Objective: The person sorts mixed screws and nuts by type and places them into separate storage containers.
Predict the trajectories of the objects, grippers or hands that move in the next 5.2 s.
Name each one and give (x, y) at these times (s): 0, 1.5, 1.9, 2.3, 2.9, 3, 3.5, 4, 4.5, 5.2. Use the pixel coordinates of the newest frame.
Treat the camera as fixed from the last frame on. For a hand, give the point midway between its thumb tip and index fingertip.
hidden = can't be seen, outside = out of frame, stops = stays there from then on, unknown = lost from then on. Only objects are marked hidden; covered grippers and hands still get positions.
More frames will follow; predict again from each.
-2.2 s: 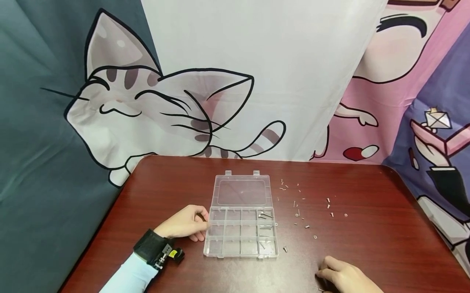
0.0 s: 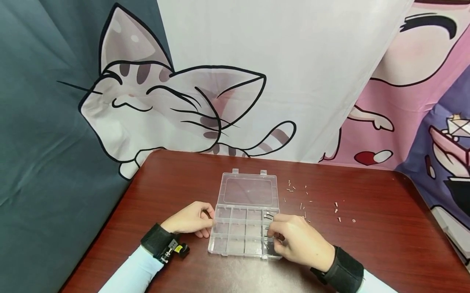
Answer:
silver screw: (305, 214) (305, 214) (304, 213) (307, 214) (306, 212) (306, 212) (297, 212) (273, 236) (268, 243) (270, 244)
right hand: (269, 240) (293, 213) (297, 215) (301, 213) (304, 211) (303, 211) (294, 216) (272, 239) (266, 246) (265, 224)

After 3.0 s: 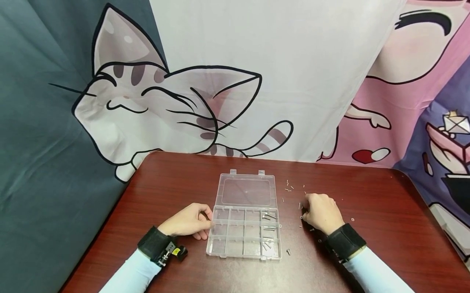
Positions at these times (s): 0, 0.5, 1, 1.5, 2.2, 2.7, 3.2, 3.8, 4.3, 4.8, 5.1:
silver screw: (304, 212) (295, 212) (271, 237) (266, 244) (269, 245) (270, 246) (270, 246) (270, 246) (270, 246) hidden hidden
silver screw: (300, 206) (300, 206) (300, 206) (300, 206) hidden hidden (298, 204) (293, 203) (281, 216) (264, 243) (262, 248)
right hand: (301, 211) (292, 216) (270, 240) (264, 247) (263, 225) (284, 202) (291, 204) (289, 206) (279, 219) (265, 247) (262, 252)

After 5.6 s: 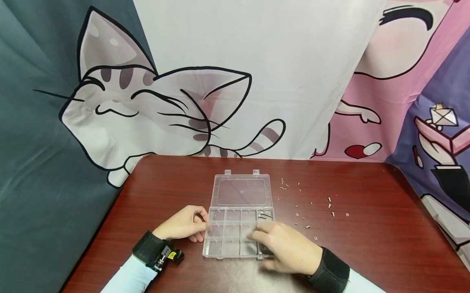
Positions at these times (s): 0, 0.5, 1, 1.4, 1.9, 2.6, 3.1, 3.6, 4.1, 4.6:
small silver screw: (303, 218) (303, 218) (303, 218) (303, 218) (301, 215) (294, 205) (259, 213) (252, 220) (252, 220) hidden
right hand: (248, 252) (250, 245) (280, 212) (287, 211) (294, 217) (290, 212) (258, 217) (251, 224) (247, 224) (238, 232)

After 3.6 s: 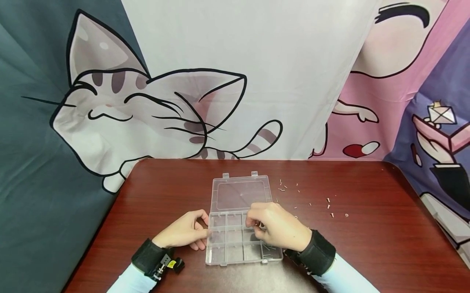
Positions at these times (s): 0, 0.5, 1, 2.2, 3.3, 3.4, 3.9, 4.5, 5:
small silver screw: (298, 191) (298, 191) (298, 191) (298, 191) (298, 191) (298, 191) (298, 192) (299, 193) (288, 195)
right hand: (248, 228) (244, 228) (236, 237) (303, 202) (307, 195) (308, 194) (293, 195) (297, 203) (285, 203)

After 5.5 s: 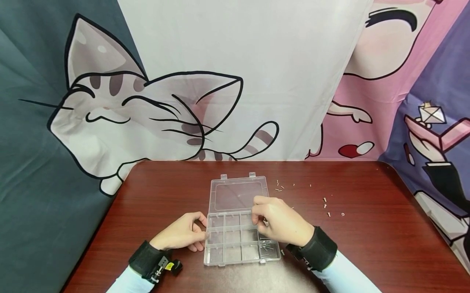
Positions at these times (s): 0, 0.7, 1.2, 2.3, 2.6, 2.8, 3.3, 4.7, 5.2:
small silver screw: (256, 219) (246, 229) hidden hidden hidden hidden hidden hidden hidden
tiny silver screw: (311, 186) (311, 186) (311, 186) (307, 184) (307, 186) (305, 186) (300, 189) (240, 227) hidden
right hand: (255, 223) (247, 231) (234, 235) (301, 185) (304, 189) (303, 190) (298, 196) (235, 238) (244, 213)

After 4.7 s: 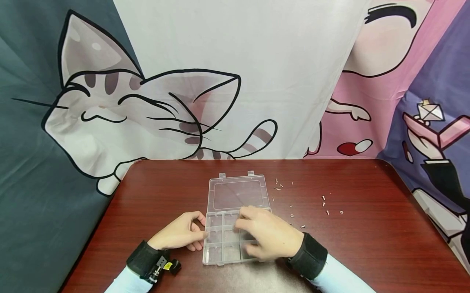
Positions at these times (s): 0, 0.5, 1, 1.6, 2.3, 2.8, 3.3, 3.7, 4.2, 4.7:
tiny silver screw: (292, 183) (292, 183) (292, 184) (292, 186) (293, 188) (269, 199) (244, 223) (241, 229) hidden hidden
right hand: (234, 238) (242, 212) (273, 191) (289, 191) (292, 196) (268, 207) (248, 230) (245, 234) (225, 238) (238, 220)

